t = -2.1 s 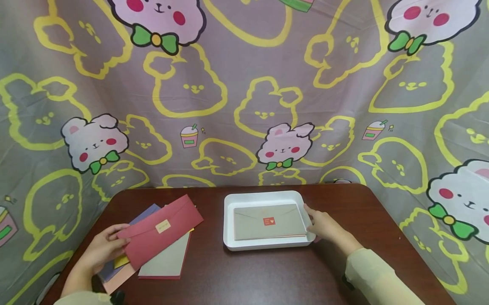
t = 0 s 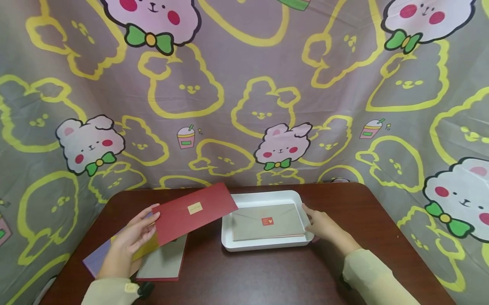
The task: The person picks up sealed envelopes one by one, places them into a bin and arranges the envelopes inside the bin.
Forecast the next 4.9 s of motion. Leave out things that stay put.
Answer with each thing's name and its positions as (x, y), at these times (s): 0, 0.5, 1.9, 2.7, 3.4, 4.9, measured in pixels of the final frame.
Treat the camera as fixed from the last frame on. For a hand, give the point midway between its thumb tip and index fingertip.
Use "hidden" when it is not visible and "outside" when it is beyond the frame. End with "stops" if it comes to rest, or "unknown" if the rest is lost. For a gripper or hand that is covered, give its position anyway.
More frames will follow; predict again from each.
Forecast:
red envelope with gold sticker: (195, 213) (214, 205) (265, 212) (266, 217) (267, 218) (267, 222)
left hand: (157, 210) (177, 198) (235, 197) (237, 203) (237, 206) (240, 217)

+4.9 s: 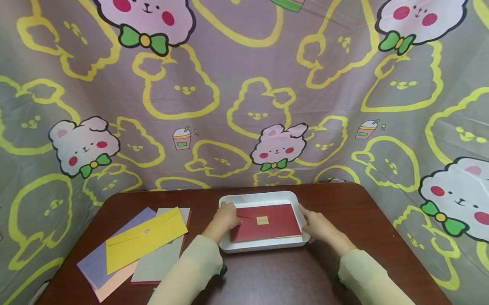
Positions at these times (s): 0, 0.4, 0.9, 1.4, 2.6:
left hand: (237, 218) (237, 220) (236, 218) (237, 205) (198, 199)

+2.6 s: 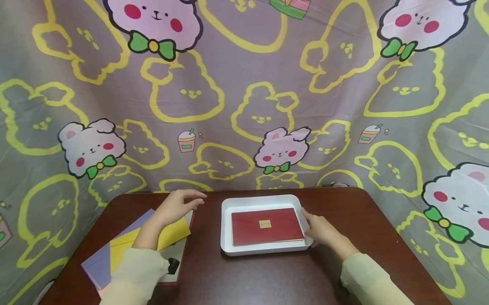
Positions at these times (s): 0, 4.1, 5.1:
yellow envelope: (160, 238) (154, 241) (167, 225)
left hand: (202, 200) (132, 240) (136, 222)

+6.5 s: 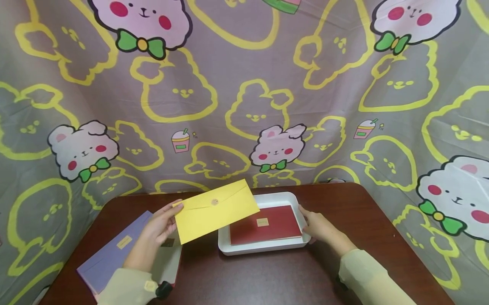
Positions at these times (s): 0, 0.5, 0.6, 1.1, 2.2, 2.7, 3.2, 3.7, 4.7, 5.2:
yellow envelope: (215, 210) (237, 212) (241, 211) (255, 212) (264, 220) (264, 222) stops
left hand: (181, 203) (204, 202) (208, 201) (225, 201) (237, 208) (236, 214) (234, 215) (234, 214) (235, 208) (232, 200)

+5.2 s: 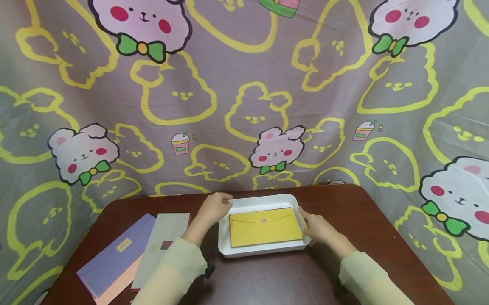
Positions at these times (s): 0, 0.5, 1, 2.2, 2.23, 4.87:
left hand: (232, 202) (229, 205) (203, 207) (148, 250) (148, 250) unknown

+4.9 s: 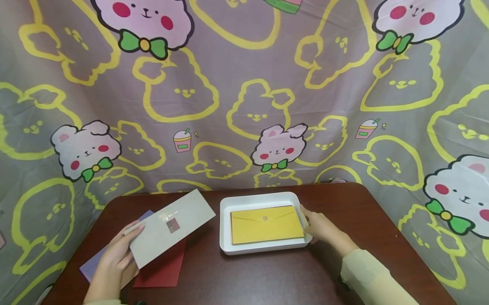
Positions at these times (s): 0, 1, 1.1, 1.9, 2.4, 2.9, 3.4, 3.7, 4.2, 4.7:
gray envelope with brown sticker: hidden (199, 223) (203, 222) (229, 217) (250, 218) (264, 218) (266, 222) stops

